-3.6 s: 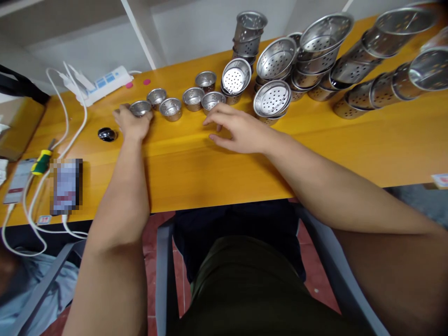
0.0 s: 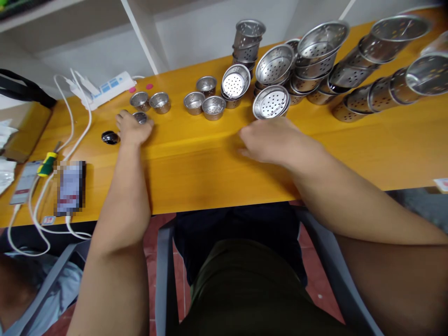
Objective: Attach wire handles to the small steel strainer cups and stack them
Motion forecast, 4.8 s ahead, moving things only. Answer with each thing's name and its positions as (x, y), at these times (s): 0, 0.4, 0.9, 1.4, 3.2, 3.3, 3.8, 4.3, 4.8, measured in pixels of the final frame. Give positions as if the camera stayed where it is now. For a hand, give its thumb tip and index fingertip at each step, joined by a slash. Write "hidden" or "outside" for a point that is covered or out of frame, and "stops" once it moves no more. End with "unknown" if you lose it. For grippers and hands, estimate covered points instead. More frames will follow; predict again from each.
small steel strainer cup: (194, 103) (194, 103) (194, 103) (194, 103) (194, 103) (194, 103) (194, 103) (194, 103) (187, 115)
small steel strainer cup: (214, 107) (214, 113) (200, 128) (204, 127) hidden (135, 114) stops
left hand: (153, 120)/(135, 122) (157, 104)/(144, 98) (212, 147)/(200, 102) (212, 145)/(210, 118) unknown
right hand: (228, 149)/(244, 145) (219, 129)/(209, 122) (201, 143)/(203, 143) (200, 133)/(217, 133) (221, 149)/(223, 147) (219, 149)/(222, 147) (219, 149)/(221, 148) (215, 146)/(215, 140) (214, 146)/(213, 141)

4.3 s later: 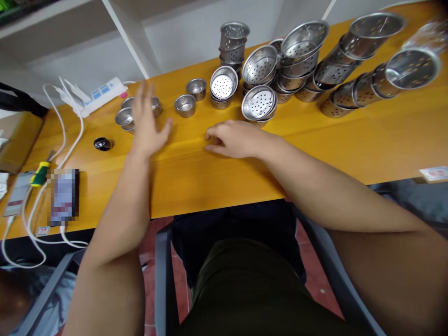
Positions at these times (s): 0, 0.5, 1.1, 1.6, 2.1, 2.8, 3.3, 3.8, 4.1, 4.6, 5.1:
small steel strainer cup: (155, 106) (155, 106) (155, 106) (155, 106) (155, 106) (155, 106) (155, 106) (155, 106) (155, 106) (170, 114) (191, 118)
small steel strainer cup: (185, 105) (179, 118) (197, 119) (191, 117) (196, 125) (169, 110) (117, 109) stops
left hand: (176, 120)/(154, 88) (183, 131)/(183, 129) (205, 134)/(201, 130) (205, 132)/(189, 106) (207, 144)/(198, 111) (186, 123)/(162, 97) (136, 114)/(110, 106) (142, 115)/(114, 110) (162, 117)/(142, 93) (177, 130)/(167, 120) (200, 140)/(189, 118)
right hand: (208, 148)/(208, 142) (207, 148)/(206, 143) (205, 132)/(202, 132) (200, 133)/(193, 122) (193, 124)/(192, 115) (209, 94)/(212, 92) (215, 139)/(214, 138) (209, 138)/(209, 137) (208, 135)/(208, 134) (206, 137)/(207, 137) (198, 133)/(191, 123)

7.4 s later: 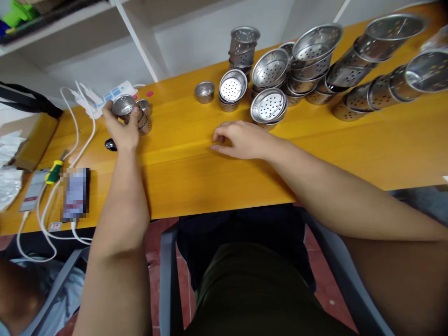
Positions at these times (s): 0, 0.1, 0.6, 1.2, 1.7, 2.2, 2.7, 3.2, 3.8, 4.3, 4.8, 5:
small steel strainer cup: (144, 107) (144, 107) (144, 107) (144, 107) (148, 109) (164, 113) (176, 107) (207, 123) (201, 122) (192, 122) (207, 138) (208, 138)
left hand: (136, 112)/(114, 101) (137, 110)/(114, 103) (163, 109)/(142, 102) (173, 120)/(161, 102) (169, 128)/(156, 111) (171, 129)/(167, 125) (180, 121)/(172, 115) (196, 133)/(198, 130) (209, 144)/(199, 105) (206, 137)/(192, 108) (221, 156)/(211, 126) (222, 157)/(213, 127)
right hand: (212, 148)/(215, 144) (212, 149)/(216, 146) (212, 151)/(214, 149) (210, 150)/(212, 148) (209, 153)/(211, 151) (210, 153)/(211, 151) (210, 140)/(209, 138) (210, 132)/(201, 111) (205, 142)/(198, 136) (204, 143)/(190, 126) (207, 133)/(198, 130) (208, 129)/(200, 130)

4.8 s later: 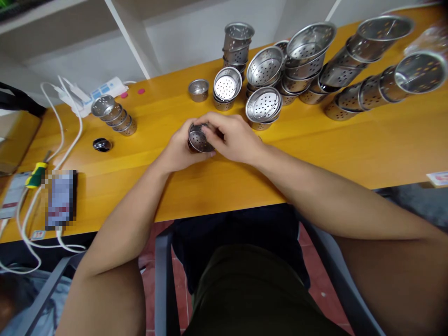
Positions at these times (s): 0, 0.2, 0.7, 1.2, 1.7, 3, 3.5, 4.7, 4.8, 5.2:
small steel strainer cup: (201, 138) (202, 138) (202, 137) (198, 135) (77, 88) hidden (94, 100) stops
small steel strainer cup: (198, 91) (198, 91) (198, 91) (198, 91) (198, 91) (198, 91) (197, 93) (207, 126) (209, 128) (205, 129)
left hand: (216, 157)/(205, 126) (216, 157)/(208, 127) (213, 158)/(207, 127) (211, 153)/(201, 126) (160, 102)/(120, 68) (139, 109)/(110, 85) (194, 110)/(200, 101) (197, 144)/(202, 130) (202, 147)/(206, 119) (206, 143)/(211, 115)
right hand: (201, 133)/(191, 130) (201, 129)/(194, 130) (197, 129)/(199, 131) (207, 114)/(198, 106) (216, 142)/(212, 146) (206, 144)/(205, 146) (207, 142)/(206, 146) (206, 143)/(200, 144) (205, 145)/(207, 146) (203, 136)/(216, 135)

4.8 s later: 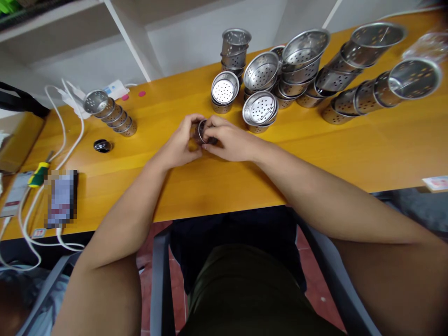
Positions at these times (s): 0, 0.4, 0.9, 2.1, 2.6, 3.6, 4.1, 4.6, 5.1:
small steel strainer cup: (205, 132) (201, 133) (195, 133) (157, 119) (152, 120) stops
short stack of steel strainer cups: (225, 91) (225, 91) (225, 91) (225, 91) (225, 91) (214, 93) (194, 108) (190, 105) (184, 112)
left hand: (200, 149)/(205, 122) (204, 146)/(210, 118) (208, 146)/(208, 112) (168, 129)/(151, 107) (185, 124)/(168, 99) (197, 134)/(182, 103) (205, 139)/(188, 99) (200, 131)/(181, 98) (199, 132)/(181, 91)
right hand: (204, 147)/(205, 149) (202, 139)/(214, 138) (197, 133)/(216, 136) (208, 151)/(212, 149) (207, 131)/(206, 111) (200, 134)/(194, 111) (192, 151)/(181, 131) (191, 149)/(181, 123) (193, 155)/(182, 122)

